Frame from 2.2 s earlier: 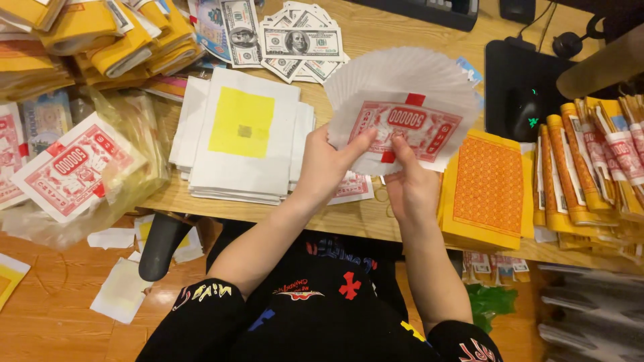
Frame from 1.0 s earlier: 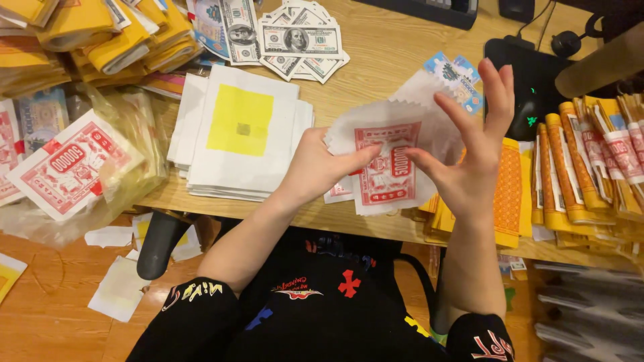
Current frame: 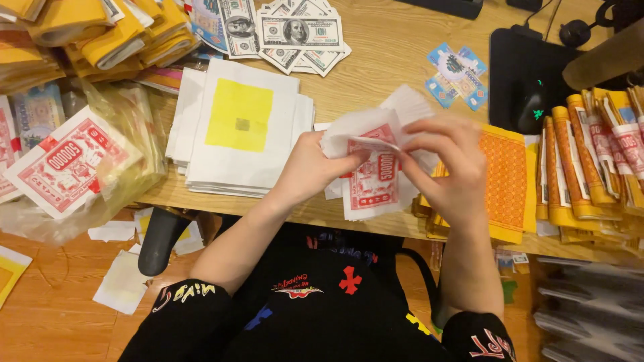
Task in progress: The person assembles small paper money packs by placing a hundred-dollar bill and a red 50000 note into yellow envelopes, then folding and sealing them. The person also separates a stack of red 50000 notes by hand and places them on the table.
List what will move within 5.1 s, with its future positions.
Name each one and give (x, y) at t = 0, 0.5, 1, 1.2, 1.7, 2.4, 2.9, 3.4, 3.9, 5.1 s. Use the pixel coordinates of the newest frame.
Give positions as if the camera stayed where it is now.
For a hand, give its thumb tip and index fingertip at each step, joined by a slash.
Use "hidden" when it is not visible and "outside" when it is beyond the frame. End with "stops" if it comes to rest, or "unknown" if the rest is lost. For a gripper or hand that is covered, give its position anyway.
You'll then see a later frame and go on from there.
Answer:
fanned stack of red 50000 notes: (374, 176) (345, 168) stops
red 50000 note bundle with red band: hidden (361, 169) (366, 169) (378, 157) (388, 150) (367, 66) (360, 78) stops
left hand: (363, 159)/(359, 150) (354, 151)/(352, 130) (354, 145)/(357, 134) (360, 152)/(361, 135) (351, 149)/(360, 134) (360, 190)/(358, 184) (360, 187)/(355, 187) (359, 188)/(355, 188) (359, 190)/(355, 188) (350, 142)/(349, 119)
right hand: (393, 150)/(402, 146) (389, 155)/(408, 119) (393, 153)/(411, 120) (402, 146)/(421, 128) (381, 146)/(393, 134) (389, 84)/(385, 76) (371, 139)/(346, 129) (366, 139)/(340, 132) (349, 145)/(342, 138) (398, 123)/(417, 94)

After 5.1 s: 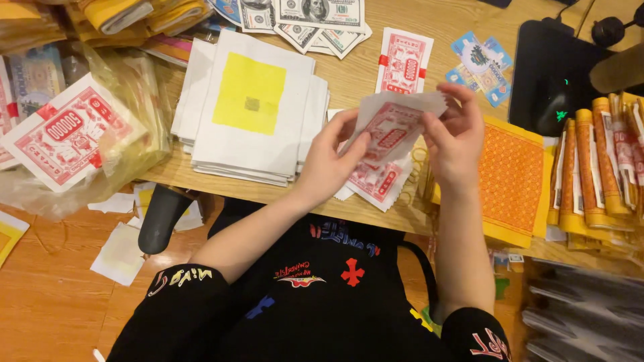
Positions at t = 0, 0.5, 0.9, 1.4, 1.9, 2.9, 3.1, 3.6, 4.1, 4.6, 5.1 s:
thin bundle of red 50000 notes: (394, 126) (402, 143) (381, 133) (427, 59) (410, 62) (396, 62) stops
thin bundle of red 50000 notes: hidden hidden hidden hidden hidden hidden hidden hidden hidden (365, 140) (393, 139)
left hand: (368, 136)/(368, 112) (359, 139)/(366, 125) (349, 132)/(354, 126) (369, 148)/(376, 141) (380, 164)/(389, 161) (374, 181)/(374, 180) (374, 182)/(372, 181) (374, 183)/(374, 179) (374, 185)/(376, 179) (380, 177)/(383, 168) (379, 143)/(385, 137)
right hand: (419, 118)/(443, 89) (397, 143)/(416, 128) (381, 141)/(397, 126) (445, 65)/(450, 68) (437, 65)/(451, 68) (368, 135)/(344, 122) (363, 135)/(338, 126) (357, 135)/(333, 127) (341, 139)/(339, 135) (368, 149)/(357, 107) (388, 160)/(377, 106)

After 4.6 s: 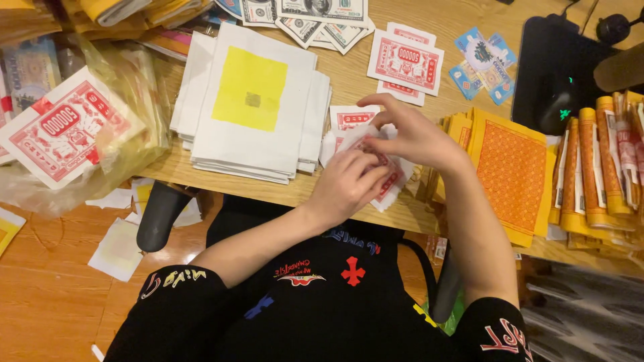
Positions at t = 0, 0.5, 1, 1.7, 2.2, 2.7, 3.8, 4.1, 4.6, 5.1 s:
fanned stack of red 50000 notes: (377, 171) (377, 171) (377, 171) (377, 171) (377, 171) (377, 171) (377, 171) (377, 171) (377, 171) (371, 142)
thin bundle of red 50000 notes: (370, 141) (402, 143) (404, 123) (439, 67) (418, 52) (424, 35) stops
left hand: (381, 175)/(384, 167) (381, 142)/(387, 136) (364, 138)/(364, 101) (366, 128)/(367, 105) (375, 139)/(376, 117) (375, 139)/(377, 119) (385, 170)/(388, 162) (379, 177)/(381, 171) (374, 180)/(380, 171) (378, 172)/(384, 157)
right hand: (370, 147)/(359, 105) (390, 159)/(380, 104) (418, 128)/(431, 117) (456, 76)/(469, 61) (437, 61)/(445, 51) (440, 60)/(444, 49) (464, 64)/(471, 51) (405, 99)/(399, 100) (361, 138)/(358, 122) (375, 148)/(373, 139)

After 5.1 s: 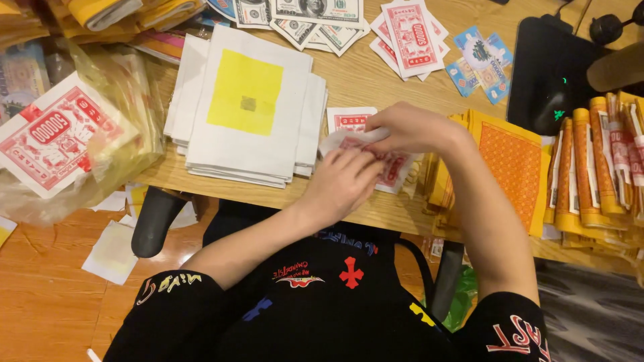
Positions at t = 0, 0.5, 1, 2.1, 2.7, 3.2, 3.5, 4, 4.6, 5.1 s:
fanned stack of red 50000 notes: (370, 159) (406, 138) (407, 156) (404, 163) (405, 165) (404, 164) (402, 163) (416, 194) (368, 168) (369, 166)
thin bundle of red 50000 notes: hidden hidden hidden hidden hidden hidden hidden (405, 148) (431, 121) (385, 139)
left hand: (375, 177)/(381, 162) (394, 133)/(377, 141) (378, 124)/(377, 121) (370, 133)/(366, 120) (377, 133)/(377, 120) (379, 139)/(373, 114) (384, 169)/(398, 144) (382, 182)/(399, 170) (357, 148)/(362, 105) (355, 137)/(366, 120)
right hand: (371, 152)/(369, 142) (393, 140)/(412, 134) (402, 146)/(405, 137) (394, 148)/(396, 134) (393, 152)/(395, 135) (394, 155)/(397, 131) (397, 150)/(405, 128) (404, 166)/(404, 109) (447, 119)/(465, 107) (392, 148)/(407, 131)

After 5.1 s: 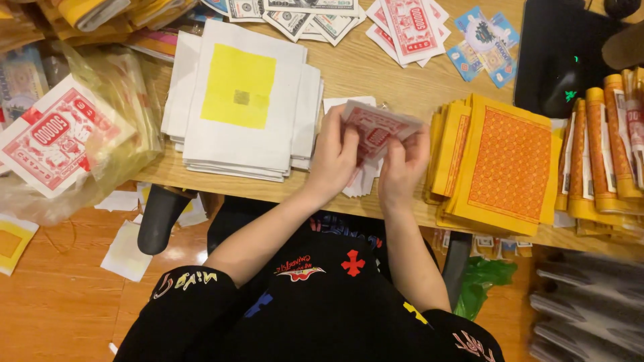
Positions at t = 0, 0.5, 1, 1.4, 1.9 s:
thin bundle of red 50000 notes: (380, 129) (369, 91) (434, 18) (413, 22) (404, 24)
left hand: (349, 128)/(360, 109) (348, 116)/(345, 104) (342, 119)/(349, 115) (345, 123)/(353, 118) (366, 176)/(355, 182)
right hand: (388, 138)/(403, 119) (407, 99)/(413, 92) outside (442, 5)/(447, 2) (433, 25)/(427, 32)

